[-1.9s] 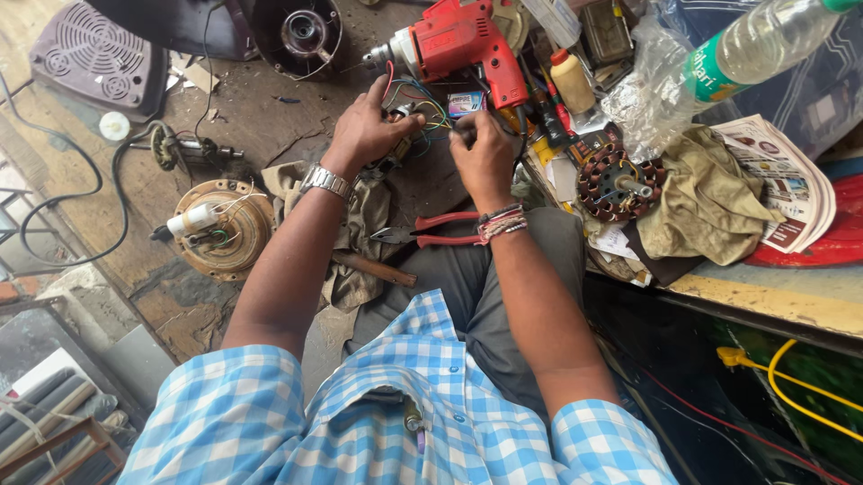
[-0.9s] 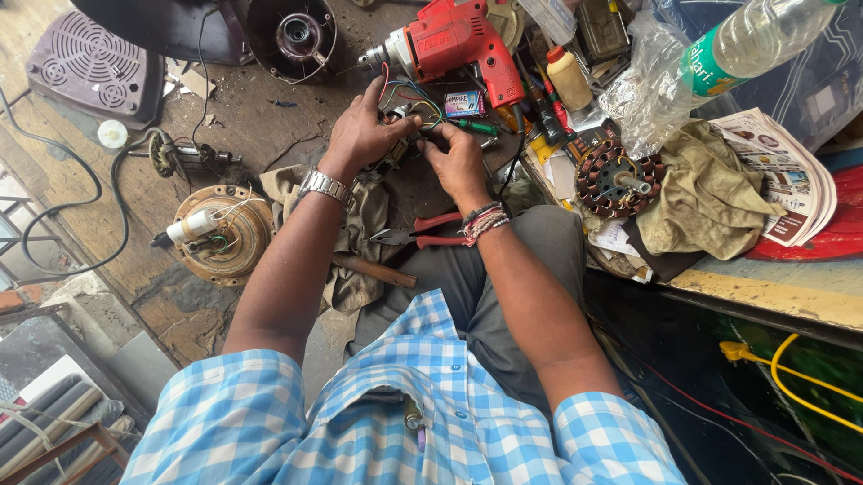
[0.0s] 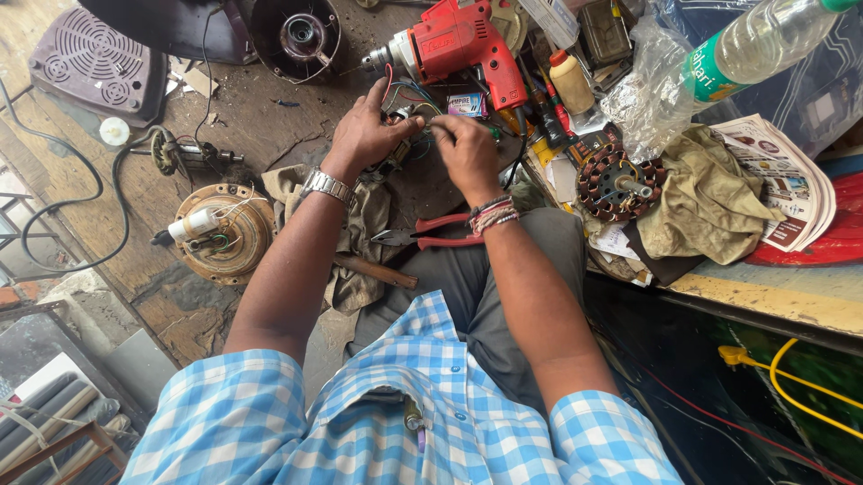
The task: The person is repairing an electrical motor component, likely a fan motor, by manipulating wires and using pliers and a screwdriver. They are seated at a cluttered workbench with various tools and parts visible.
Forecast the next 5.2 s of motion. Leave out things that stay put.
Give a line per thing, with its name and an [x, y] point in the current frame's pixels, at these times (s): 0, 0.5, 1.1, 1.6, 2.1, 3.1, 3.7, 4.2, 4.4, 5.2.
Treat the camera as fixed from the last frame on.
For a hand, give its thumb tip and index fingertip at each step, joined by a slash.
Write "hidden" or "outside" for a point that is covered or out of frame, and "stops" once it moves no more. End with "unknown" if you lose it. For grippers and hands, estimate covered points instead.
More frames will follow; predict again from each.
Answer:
left hand: [421, 126]/[382, 77] [419, 125]/[381, 78] [413, 118]/[381, 76] [414, 118]/[380, 75] [414, 119]/[381, 77] [409, 109]/[379, 73] [419, 121]/[380, 71] [414, 137]/[424, 115] stops
right hand: [434, 124]/[433, 117] [428, 142]/[433, 131] [423, 140]/[421, 130] [424, 132]/[424, 127] [424, 127]/[427, 119] [420, 126]/[421, 121] [421, 126]/[422, 122] [420, 125]/[423, 119] [422, 125]/[431, 122] [452, 130]/[452, 115]

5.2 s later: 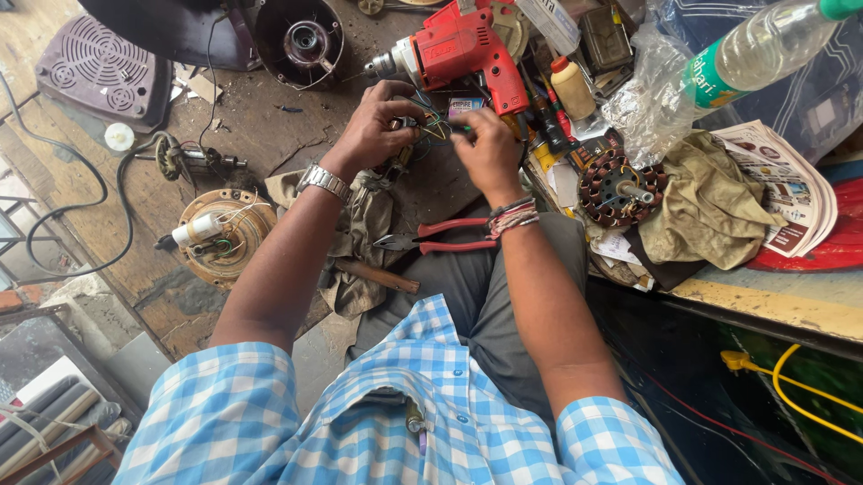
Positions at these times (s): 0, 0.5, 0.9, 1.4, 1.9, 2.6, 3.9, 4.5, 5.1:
right hand: [454, 134]/[454, 120] [437, 151]/[438, 138] [458, 124]/[460, 115] [451, 136]/[451, 124] [442, 146]/[444, 132] [437, 144]/[434, 135] [428, 137]/[431, 129] [426, 134]/[431, 124] [428, 134]/[425, 125]

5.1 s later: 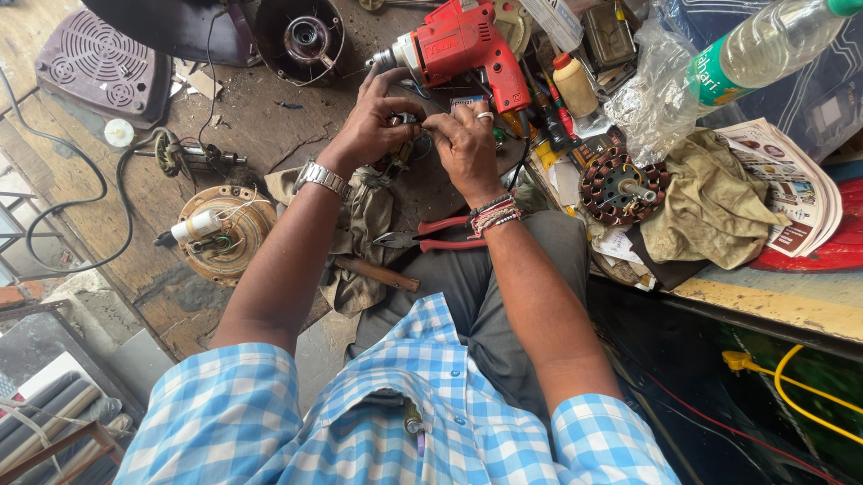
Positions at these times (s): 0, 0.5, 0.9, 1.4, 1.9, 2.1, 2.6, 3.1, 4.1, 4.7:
right hand: [429, 131]/[426, 122] [427, 130]/[430, 123] [428, 130]/[424, 119] [430, 128]/[426, 114] [430, 119]/[453, 116] [438, 134]/[439, 123] [439, 135]/[443, 123] [430, 141]/[430, 129] [420, 111]/[431, 123] [425, 136]/[429, 123]

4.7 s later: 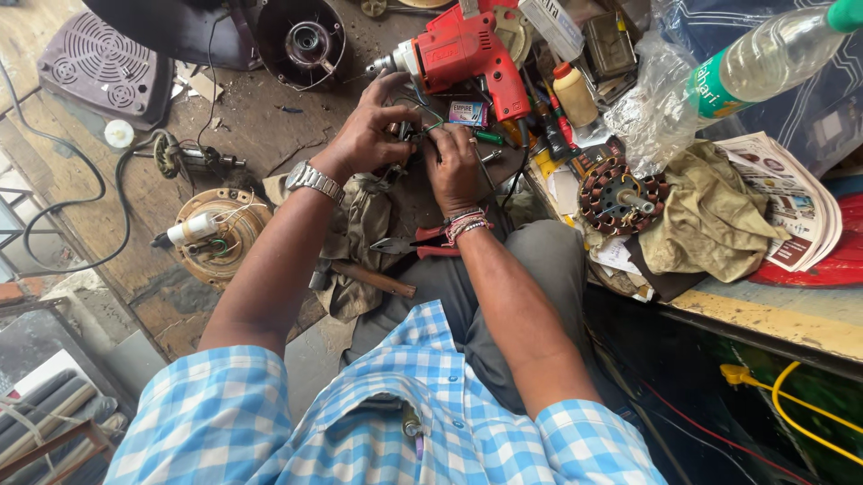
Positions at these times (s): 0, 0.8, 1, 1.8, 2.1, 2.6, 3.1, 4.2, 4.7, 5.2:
left hand: [407, 152]/[420, 123] [409, 151]/[423, 122] [409, 151]/[422, 122] [407, 151]/[420, 124] [413, 151]/[419, 124] [407, 149]/[421, 120] [408, 151]/[419, 126] [413, 151]/[411, 102] [423, 165]/[402, 123] [412, 186]/[401, 133]
right hand: [426, 141]/[430, 129] [427, 132]/[421, 130] [427, 143]/[431, 128] [425, 120]/[416, 128] [424, 140]/[434, 128] [423, 138]/[427, 128] [426, 128]/[419, 125] [430, 153]/[431, 149] [458, 178]/[467, 166] [452, 253]/[447, 221]

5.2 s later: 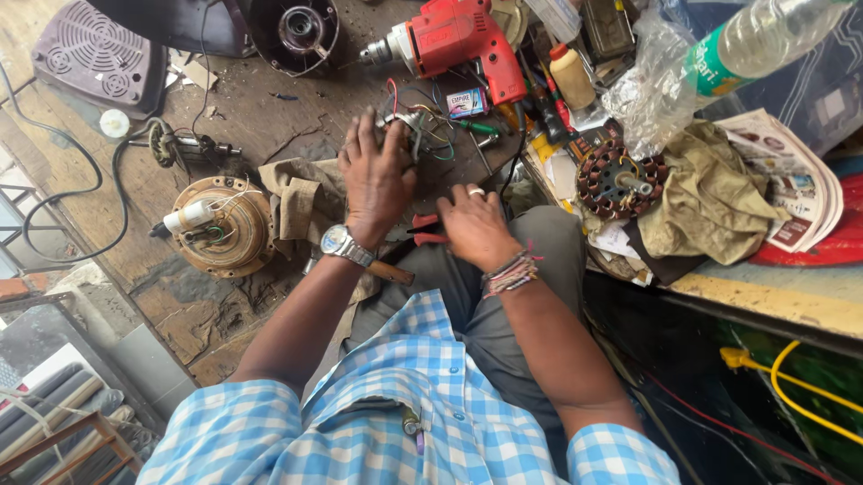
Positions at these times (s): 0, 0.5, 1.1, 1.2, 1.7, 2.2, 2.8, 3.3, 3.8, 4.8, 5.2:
small electric motor with coloured wires: [399, 135] [382, 121] [381, 122] [381, 121] [373, 89] stops
red-handled pliers: [418, 232] [413, 233] [419, 217] [419, 215] [436, 176] [433, 134] [432, 128] [432, 140] [433, 124] [419, 129] [435, 181]
left hand: [410, 175]/[398, 121] [386, 150]/[380, 106] [378, 160]/[399, 129] [380, 162]/[399, 129] [378, 129]/[380, 64] stops
right hand: [451, 242]/[446, 209] [444, 246]/[435, 224] [439, 238]/[449, 227] [438, 237]/[448, 226] [459, 211]/[458, 191] [460, 179]/[447, 144] [462, 164]/[449, 141] [454, 180]/[445, 156] [464, 157]/[452, 129] [453, 176]/[442, 171] [472, 201]/[453, 185]

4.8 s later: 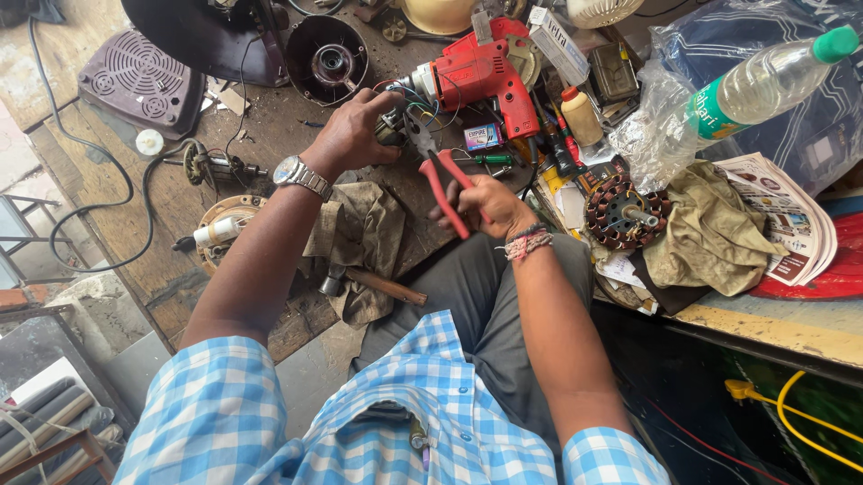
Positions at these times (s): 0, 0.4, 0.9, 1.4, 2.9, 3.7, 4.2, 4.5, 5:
small electric motor with coloured wires: [390, 119] [392, 118] [407, 140] [405, 154] stops
red-handled pliers: [433, 158] [445, 207] [427, 227] stops
left hand: [395, 158]/[402, 100] [395, 156]/[401, 99] [408, 179]/[427, 133] [414, 177]/[403, 142] [407, 183]/[423, 144] [410, 185]/[407, 139] [408, 180]/[404, 144] [408, 190]/[412, 150] [411, 189]/[424, 149]
right hand: [463, 203]/[452, 198] [479, 228]/[461, 212] [456, 246]/[451, 219] [429, 178]/[422, 165] [437, 162]/[435, 155] [438, 150]/[437, 145] [435, 170]/[433, 151] [445, 149]/[449, 145] [442, 162]/[442, 152]

